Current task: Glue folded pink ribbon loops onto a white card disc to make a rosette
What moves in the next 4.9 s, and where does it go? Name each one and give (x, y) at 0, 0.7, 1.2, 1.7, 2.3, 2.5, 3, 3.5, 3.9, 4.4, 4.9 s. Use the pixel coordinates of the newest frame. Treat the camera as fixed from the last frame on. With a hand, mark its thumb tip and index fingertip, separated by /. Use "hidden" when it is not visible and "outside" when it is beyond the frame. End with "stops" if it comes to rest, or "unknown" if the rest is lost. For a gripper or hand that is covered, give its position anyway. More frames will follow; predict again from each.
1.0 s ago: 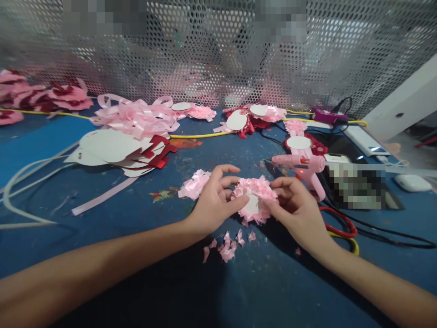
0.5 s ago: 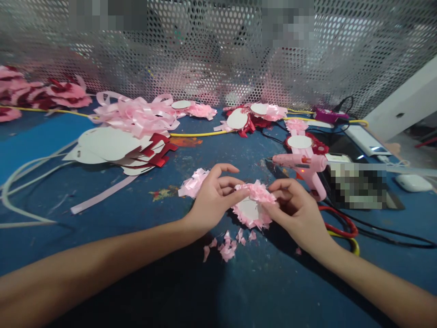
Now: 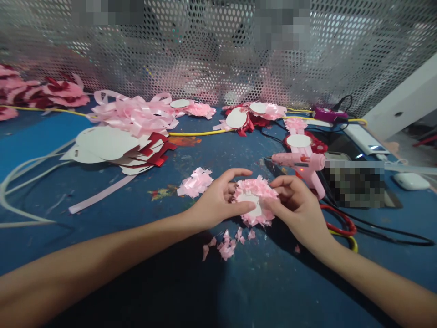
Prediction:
pink ribbon rosette on white card disc: (255, 201) (248, 187) (246, 186) (245, 180) (235, 174) (236, 176) (238, 178) (237, 177) (238, 177) stops
pink hot glue gun: (304, 164) (304, 164) (304, 164) (301, 188) (297, 220) (286, 216) (291, 211) (286, 217) (289, 213) (285, 220) (284, 224)
left hand: (257, 206)/(252, 177) (251, 191)/(241, 173) (250, 189)/(240, 173) (245, 186)/(236, 183) (232, 180)/(221, 183) (234, 182)/(223, 185) (235, 185)/(223, 189) (234, 183)/(222, 186) (235, 183)/(223, 187) (236, 182)/(226, 188) (236, 182)/(227, 189)
right hand: (264, 200)/(271, 189) (281, 185)/(292, 205) (284, 196)/(287, 196) unknown

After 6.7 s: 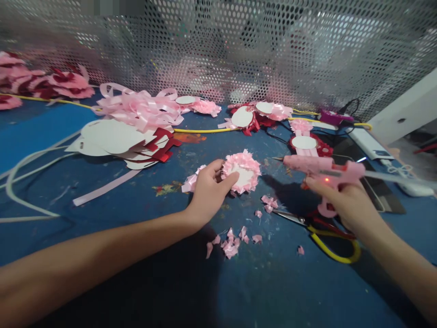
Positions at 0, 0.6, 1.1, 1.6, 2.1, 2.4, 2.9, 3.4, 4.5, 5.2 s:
pink ribbon rosette on white card disc: (241, 172) (244, 174) (244, 177) (245, 178) (245, 178) (244, 176) (244, 174) (249, 179) (251, 177) (242, 167)
pink hot glue gun: (326, 171) (308, 165) stops
small folded pink ribbon loop: (266, 200) (268, 201) (272, 185) (257, 181) hidden hidden hidden hidden hidden hidden
left hand: (238, 174)/(229, 180) (240, 175)/(235, 177) (240, 178)/(234, 181) (242, 179)/(231, 183) (243, 179)/(236, 182) (242, 177)/(238, 176) (241, 177)/(234, 179) (245, 182)/(232, 187) (245, 181)/(230, 189) (241, 173)/(237, 170)
right hand: (304, 180)/(302, 186) (273, 208)/(265, 202) (285, 193)/(272, 193) (262, 182)/(263, 185) (263, 187)/(273, 186) (260, 193)/(257, 195) (263, 189)/(264, 194) (266, 183)/(268, 186) (258, 192)/(264, 200) (268, 206)/(281, 198)

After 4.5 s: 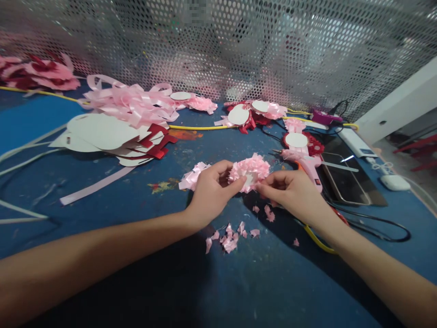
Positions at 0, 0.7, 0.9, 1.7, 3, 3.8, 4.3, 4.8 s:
pink ribbon rosette on white card disc: (249, 173) (241, 164) (240, 164) (249, 177) (248, 175) (236, 160) stops
small folded pink ribbon loop: (270, 213) (270, 213) (268, 215) (258, 176) hidden hidden hidden hidden
left hand: (244, 178)/(229, 185) (240, 169)/(235, 166) (238, 169)/(234, 166) (249, 182)/(232, 186) (246, 179)/(232, 183) (235, 166)/(227, 166) stops
right hand: (256, 187)/(262, 196) (266, 201)/(278, 193) (270, 214)/(269, 214) (262, 179)/(263, 181) (265, 180)/(272, 178) (246, 195)/(237, 190) (246, 190)/(243, 191) (242, 193)/(239, 188)

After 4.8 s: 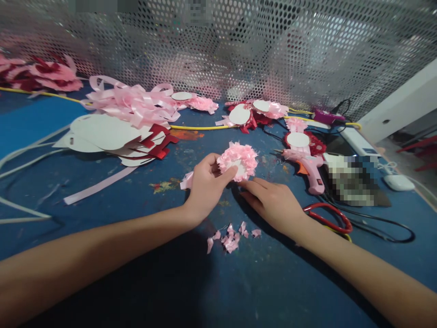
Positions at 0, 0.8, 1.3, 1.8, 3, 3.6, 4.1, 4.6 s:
pink ribbon rosette on white card disc: (238, 162) (239, 164) (247, 170) (241, 166) (236, 168) (237, 177) (231, 170) (235, 175)
pink hot glue gun: (306, 161) (306, 161) (306, 161) (306, 161) (306, 161) (304, 162) (323, 157) (283, 217)
small folded pink ribbon loop: (241, 184) (255, 177) (254, 179) hidden hidden hidden hidden hidden
left hand: (237, 168)/(228, 169) (238, 170)/(225, 174) (245, 176)/(229, 179) (240, 172)/(227, 175) (243, 175)/(232, 156) (241, 177)/(237, 163) (231, 168)/(226, 156) (237, 175)/(237, 166)
right hand: (243, 193)/(240, 188) (260, 180)/(256, 181) (259, 177)/(265, 179) (264, 205)/(261, 208) (282, 187)/(290, 180) (308, 168)/(320, 183) (317, 169)/(329, 163) (289, 213)/(281, 210)

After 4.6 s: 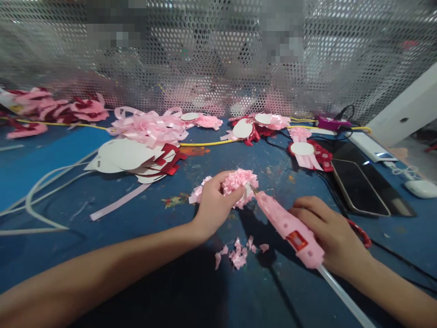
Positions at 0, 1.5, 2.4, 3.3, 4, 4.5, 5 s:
pink ribbon rosette on white card disc: (240, 188) (239, 187) (232, 179) (245, 189) stops
pink hot glue gun: (290, 231) (283, 235) (301, 199) (297, 188) stops
small folded pink ribbon loop: hidden hidden hidden (264, 218) (257, 210) (259, 203) (258, 199)
left hand: (242, 188)/(242, 179) (241, 187)/(233, 175) (233, 178)/(225, 169) (242, 188)/(238, 180) (239, 188)/(234, 179) (242, 191)/(238, 183) (240, 190)/(236, 184)
right hand: (296, 226)/(289, 223) (294, 231)/(293, 239) (320, 198)/(306, 190) (269, 215)/(268, 217) (258, 211)/(257, 210) (263, 206)/(260, 208) (263, 207)/(258, 206)

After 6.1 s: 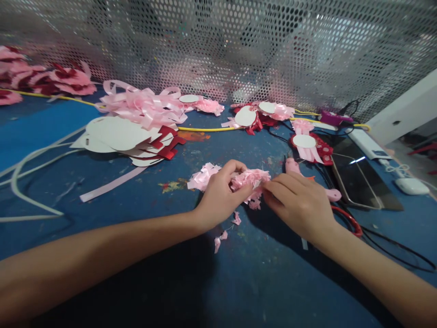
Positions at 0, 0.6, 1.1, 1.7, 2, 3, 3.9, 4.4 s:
pink ribbon rosette on white card disc: (251, 184) (240, 171) (247, 179) (243, 174) (245, 176) (250, 185) (244, 171) (251, 171)
pink hot glue gun: (298, 171) (298, 171) (298, 171) (298, 171) (298, 171) (298, 171) (295, 175) (301, 199)
small folded pink ribbon loop: (237, 219) (237, 219) (237, 219) (237, 219) (237, 221) (263, 179) hidden hidden
left hand: (248, 183)/(246, 176) (237, 170)/(235, 164) (246, 177)/(240, 170) (241, 172)/(237, 165) (243, 174)/(240, 167) (251, 182)/(248, 174) (241, 171)/(240, 158) (247, 178)/(254, 161)
right hand: (267, 187)/(265, 192) (240, 217)/(237, 217) (265, 181)/(267, 185) (251, 208)/(249, 208) (239, 220)/(240, 222) (264, 182)/(270, 176) (310, 186)/(303, 176) (286, 203)/(294, 208)

